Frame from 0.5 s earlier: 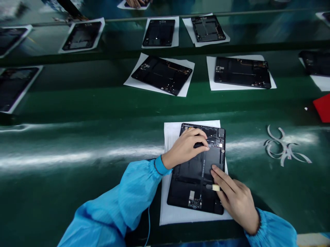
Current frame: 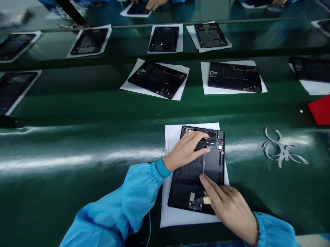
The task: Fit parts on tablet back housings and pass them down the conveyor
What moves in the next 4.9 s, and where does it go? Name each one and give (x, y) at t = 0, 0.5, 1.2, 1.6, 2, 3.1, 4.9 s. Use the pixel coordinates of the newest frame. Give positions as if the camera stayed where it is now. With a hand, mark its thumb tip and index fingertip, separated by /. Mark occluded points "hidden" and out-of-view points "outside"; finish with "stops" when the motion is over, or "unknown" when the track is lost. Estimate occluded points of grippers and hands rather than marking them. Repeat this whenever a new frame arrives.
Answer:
black tablet back housing on white sheet: (197, 170) (197, 170) (198, 173) (180, 173) (169, 163) (140, 121) (89, 83)
black tablet back housing on white sheet: (157, 80) (157, 80) (157, 80) (157, 80) (123, 79) (201, 78) (180, 80)
black tweezers with cream tape: (206, 200) (209, 161) (224, 166) (211, 117) hidden hidden (224, 71)
left hand: (209, 149)/(209, 139) (203, 228)/(207, 194) (164, 175)/(171, 160) (164, 161)/(167, 157) (156, 155)/(159, 153) (123, 114)/(126, 114) (175, 144)/(178, 136)
right hand: (215, 192)/(202, 178) (215, 162)/(205, 150) (223, 168)/(222, 161) (200, 119)/(202, 128) (157, 88)/(162, 87) (224, 80)/(229, 84) (207, 77)/(209, 79)

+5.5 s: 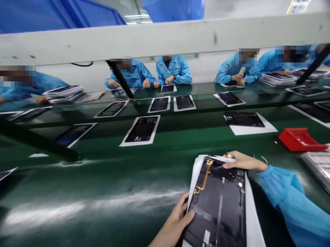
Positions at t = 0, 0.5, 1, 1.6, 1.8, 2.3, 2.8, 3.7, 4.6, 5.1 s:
black tweezers with cream tape: (228, 156) (250, 169) (249, 189) (250, 188) (249, 186) (245, 187) (250, 189) outside outside (253, 228)
left hand: (194, 210)/(195, 192) (192, 207)/(192, 197) (226, 184)/(227, 184) (222, 188)/(223, 190) (222, 187)/(223, 191) (221, 187)/(223, 190) (222, 187)/(223, 192) (224, 234)/(223, 232) (237, 239)/outside outside
right hand: (226, 169)/(226, 167) (244, 163)/(239, 174) (238, 189)/(239, 190) (238, 187)/(239, 188) (236, 186)/(237, 187) (234, 187)/(235, 189) (237, 188)/(238, 190) (231, 232)/(221, 226) outside/(239, 232) (247, 216)/(238, 215)

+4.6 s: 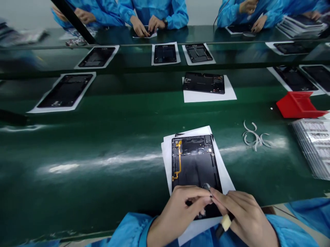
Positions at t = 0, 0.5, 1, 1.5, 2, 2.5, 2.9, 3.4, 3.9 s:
black tablet back housing on white sheet: (196, 176) (196, 176) (196, 176) (196, 176) (196, 176) (196, 176) (196, 176) (201, 168) (200, 169)
black tweezers with cream tape: (225, 224) (227, 188) (280, 148) (226, 170) (217, 180) (216, 183) (206, 166) (230, 179) (234, 178)
thin white adhesive backing strip: (208, 188) (212, 182) (250, 136) (253, 132) hidden hidden hidden hidden hidden
left hand: (209, 197)/(213, 206) (190, 217)/(197, 212) outside/(213, 240) (202, 148)/(200, 149) (201, 148)/(200, 148) (200, 148)/(200, 149) (192, 144)/(191, 144) (172, 180)/(170, 184) (173, 174)/(173, 181)
right hand: (224, 208)/(212, 192) (224, 178)/(215, 176) (266, 142)/(267, 137) (228, 164)/(220, 158) (220, 173)/(208, 168) (222, 175)/(208, 169) (213, 162)/(200, 154) (226, 177)/(229, 182) (226, 175)/(237, 180)

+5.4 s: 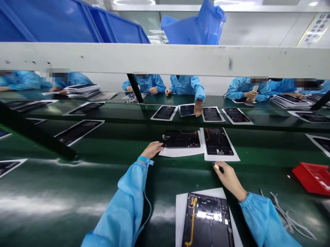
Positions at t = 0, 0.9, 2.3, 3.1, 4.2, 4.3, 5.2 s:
black tablet back housing on white sheet: (181, 139) (186, 233) outside stops
black tweezers with cream tape: (218, 167) (220, 197) outside (252, 238) (251, 241) (251, 242) (251, 245)
left hand: (163, 141)/(163, 141) outside/(179, 241) (223, 228)/(221, 232) (219, 228)/(217, 234) (219, 227)/(216, 234) (219, 228)/(216, 234) (219, 227)/(219, 228)
right hand: (216, 167)/(213, 167) (208, 203)/(207, 192) (237, 239)/(236, 241) (234, 231)/(235, 234) (235, 235)/(235, 238) (235, 235)/(235, 238) (236, 238)/(233, 240)

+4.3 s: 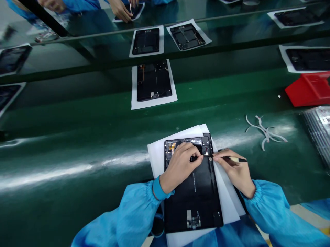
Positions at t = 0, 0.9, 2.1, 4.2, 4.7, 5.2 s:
black tweezers with cream tape: (230, 159) (229, 162) (197, 238) (222, 177) (270, 144) (210, 199)
thin white adhesive backing strip: hidden hidden (180, 235) (204, 198) (255, 131) (255, 129)
left hand: (201, 156)/(199, 161) (202, 155)/(201, 156) (187, 222)/(185, 213) unknown
right hand: (216, 158)/(216, 160) (216, 160)/(213, 162) (199, 215)/(184, 205) (219, 173)/(213, 169) (265, 142)/(269, 139) (216, 192)/(202, 179)

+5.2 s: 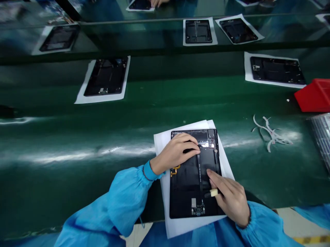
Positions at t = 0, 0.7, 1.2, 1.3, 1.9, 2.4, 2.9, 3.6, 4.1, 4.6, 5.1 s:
black tablet back housing on white sheet: (196, 173) (196, 173) (196, 173) (196, 173) (196, 173) (194, 167) (171, 71) (164, 68) stops
black tweezers with cream tape: (212, 193) (212, 192) (205, 196) (203, 179) (225, 170) (228, 158) (231, 145) (239, 157) (237, 157) (239, 152) (234, 150)
left hand: (199, 152)/(199, 152) (199, 151)/(199, 151) (199, 150)/(200, 138) (191, 146)/(190, 139) (166, 194)/(167, 195) (161, 180)/(155, 180) (157, 80)/(148, 73) (208, 147)/(213, 138) (209, 145)/(209, 147) (207, 147)/(207, 149) (206, 147)/(206, 149)
right hand: (218, 187)/(206, 173) (221, 185)/(206, 171) (205, 184)/(198, 172) (206, 172)/(197, 161) (221, 169)/(221, 166) (219, 156)/(222, 153) (228, 143)/(224, 140) (224, 153)/(223, 153) (224, 153)/(221, 154) (224, 149)/(223, 150) (220, 149)/(219, 151)

